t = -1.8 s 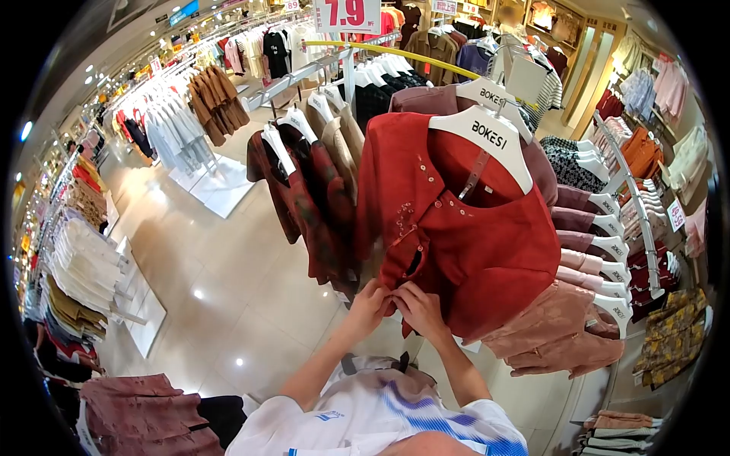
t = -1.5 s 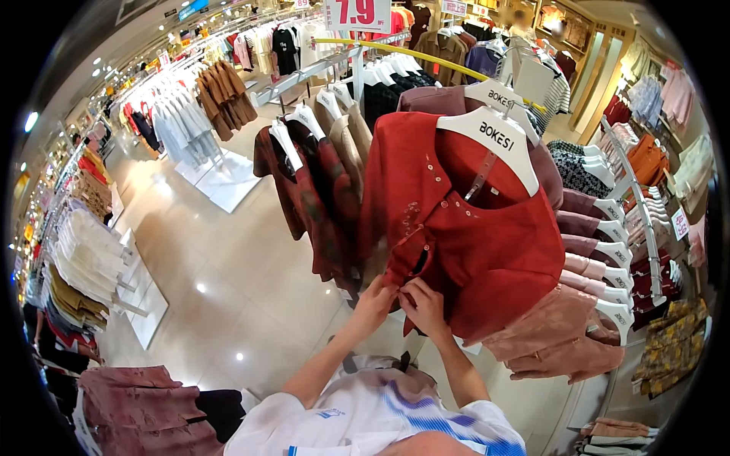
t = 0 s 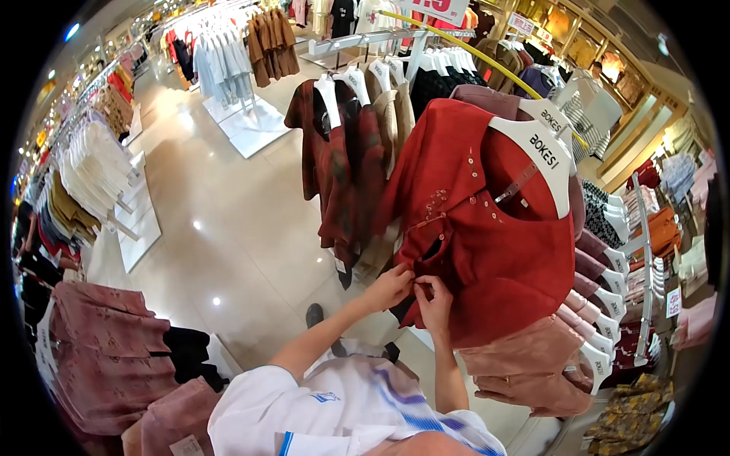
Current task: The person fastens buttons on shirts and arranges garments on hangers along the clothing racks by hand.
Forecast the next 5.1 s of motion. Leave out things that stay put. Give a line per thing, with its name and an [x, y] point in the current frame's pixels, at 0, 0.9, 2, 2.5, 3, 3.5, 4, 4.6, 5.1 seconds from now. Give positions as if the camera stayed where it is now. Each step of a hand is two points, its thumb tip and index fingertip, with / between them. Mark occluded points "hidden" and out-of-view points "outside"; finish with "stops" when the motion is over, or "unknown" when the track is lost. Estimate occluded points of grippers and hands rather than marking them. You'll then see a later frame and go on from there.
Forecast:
red buttoned blouse: [479, 228] [443, 213] stops
dark red patterned blouse: [325, 169] [315, 165] [308, 129] [312, 133] [289, 89] [264, 49] [248, 49] [270, 103] [298, 120]
left hand: [412, 286]/[414, 277] [263, 276]/[256, 277] [294, 101]/[294, 83] [302, 109]/[307, 112] [297, 114]/[297, 118] [300, 102]/[299, 106] [289, 122]/[287, 125] [287, 158]/[286, 163] [288, 137]/[283, 144]
right hand: [420, 286]/[422, 280] [341, 216]/[359, 217] [367, 240]/[382, 242] [352, 243]/[368, 244] [297, 132]/[307, 127] [290, 112]/[295, 114] [289, 85]/[292, 97] [297, 111]/[308, 100] [276, 155]/[287, 152]

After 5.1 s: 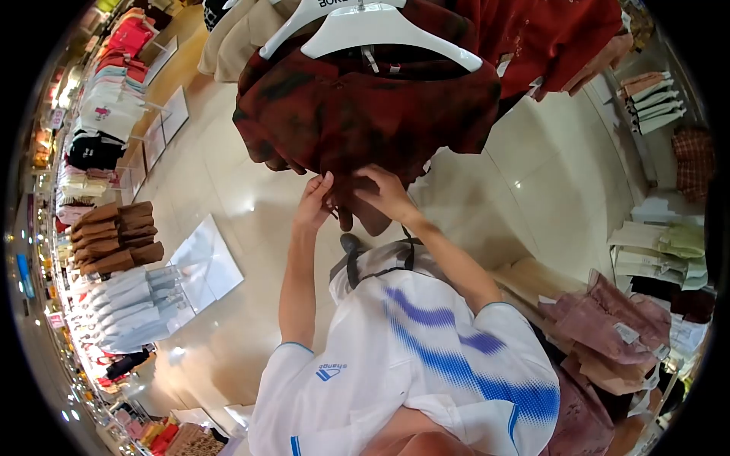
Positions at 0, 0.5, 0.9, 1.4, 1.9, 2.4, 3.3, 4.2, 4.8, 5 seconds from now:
dark red patterned blouse: [365, 114] [357, 117] [353, 118] [350, 120] stops
left hand: [327, 170]/[336, 181] [327, 172]/[339, 176] [327, 175]/[339, 180] [327, 176]/[336, 183] [346, 193]/[333, 185] [331, 194]/[333, 189] [336, 182]/[330, 173] stops
right hand: [358, 192]/[358, 173] [362, 181]/[360, 180] [358, 182]/[357, 180] [354, 188]/[355, 185] [350, 190]/[350, 187] [348, 188]/[349, 187] [347, 178]/[345, 181] stops

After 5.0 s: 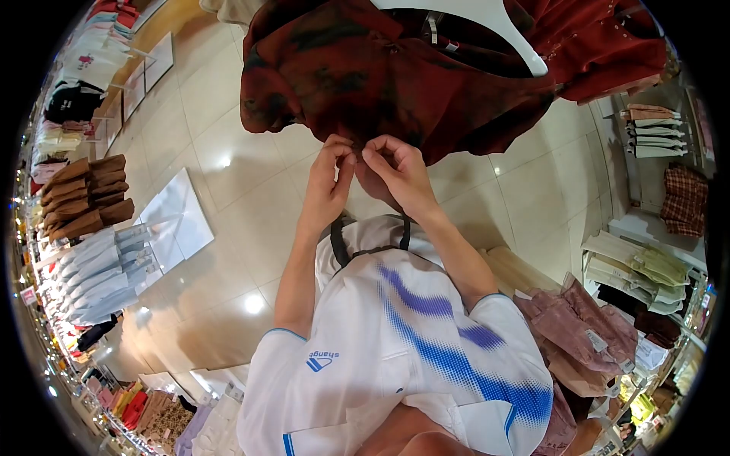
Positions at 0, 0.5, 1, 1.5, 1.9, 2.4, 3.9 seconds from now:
dark red patterned blouse: [382, 85] [381, 86] [382, 86] [383, 88] [384, 83] [377, 86] [372, 96]
left hand: [353, 158]/[352, 152] [351, 156]/[351, 149] [351, 155]/[349, 151] [350, 133]/[349, 142] [351, 147]/[359, 154] [348, 146]/[357, 157] [320, 156]/[315, 178]
right hand: [366, 152]/[365, 158] [365, 152]/[366, 156] [369, 151]/[369, 155] [368, 182]/[370, 178] [392, 152]/[394, 138] [384, 167]/[360, 151] [360, 156]/[327, 148]

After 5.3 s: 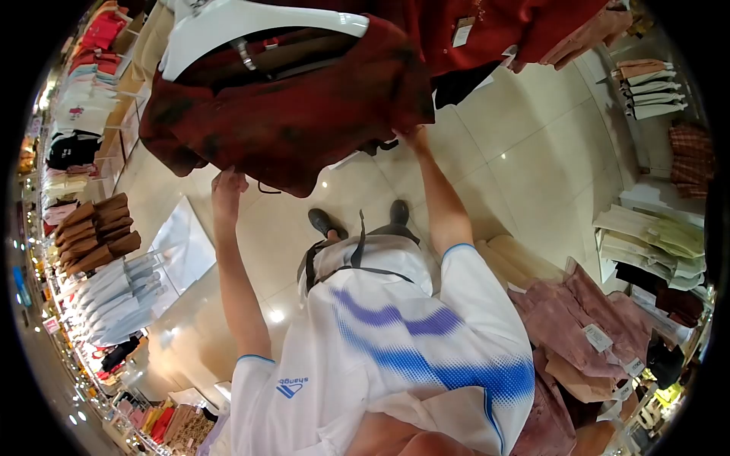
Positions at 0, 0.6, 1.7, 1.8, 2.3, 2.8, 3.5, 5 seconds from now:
dark red patterned blouse: [291, 123] [308, 120] [304, 101] [314, 99] [319, 97] [313, 101] [296, 101] [271, 123]
left hand: [232, 163]/[230, 183] [240, 155]/[244, 164] [283, 183]/[285, 182] [302, 183]/[300, 179] [311, 174]/[305, 159] [298, 188]/[299, 187] [276, 196]/[279, 201] [286, 196]/[282, 192]
right hand: [390, 125]/[399, 116] [418, 147]/[417, 143] [320, 134]/[322, 131] [318, 131]/[321, 128] [329, 138]/[321, 138] [329, 144]/[322, 143] [296, 212]/[306, 198] [227, 127]/[233, 117]

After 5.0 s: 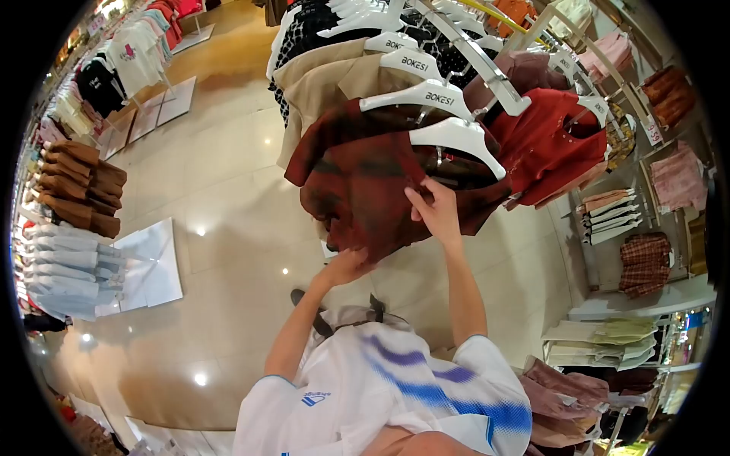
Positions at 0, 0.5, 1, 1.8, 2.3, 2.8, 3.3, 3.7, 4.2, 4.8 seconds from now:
dark red patterned blouse: [382, 199] [383, 200] [375, 207] [365, 170] stops
dark red patterned blouse: [331, 135] [330, 136] [318, 144] [330, 151] [335, 141] [318, 153] [328, 149] [334, 139] stops
beige collared shirt: [325, 97] [325, 97] [325, 97] [325, 97] [323, 107] [297, 105] [290, 105] [303, 101] [309, 104] [297, 95]
left hand: [372, 261]/[364, 257] [301, 144]/[291, 140] [289, 142]/[287, 142] [295, 206]/[296, 194] [305, 109]/[308, 108] [293, 95]/[292, 95] [283, 110]/[284, 106] [279, 109]/[279, 112] [278, 102]/[272, 111] [276, 150]/[288, 144]
right hand: [408, 191]/[410, 187] [429, 200]/[430, 189] [432, 198]/[434, 192] [308, 189]/[312, 180] [307, 177]/[312, 169] [299, 175]/[301, 177] [282, 160]/[294, 155] [273, 161]/[277, 154] [297, 181]/[307, 171] [287, 137]/[296, 136]

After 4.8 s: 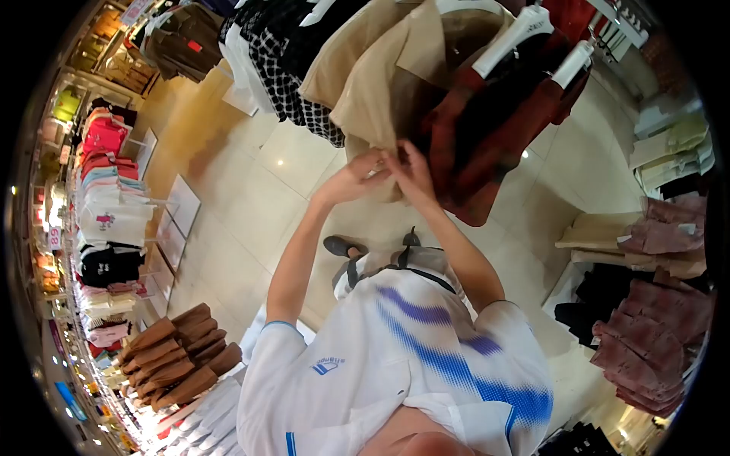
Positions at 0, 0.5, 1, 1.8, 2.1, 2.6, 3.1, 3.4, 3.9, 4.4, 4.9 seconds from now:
dark red patterned blouse: [513, 142] [513, 142] [513, 142] [502, 146] [500, 147] [506, 157] [517, 164] [522, 166] [513, 181] [510, 171] [518, 153]
beige collared shirt: [386, 103] [394, 111] [386, 109] [404, 93] stops
left hand: [388, 176]/[392, 159] [382, 174]/[388, 156] [360, 160]/[366, 146] [391, 190]/[384, 187] [414, 209]/[406, 206] [476, 197]/[480, 207] [467, 199]/[474, 190] [463, 195]/[463, 200] [469, 176]/[455, 181] [425, 169]/[401, 168] [440, 181]/[421, 193]
right hand: [383, 153]/[387, 145] [427, 136]/[431, 132] [431, 130]/[434, 126] [477, 189]/[483, 193] [495, 211]/[492, 214] [505, 242]/[500, 245] [504, 234]/[521, 227] [502, 213]/[509, 195] [546, 191]/[539, 190] [542, 214]/[543, 210] [438, 224]/[457, 199]

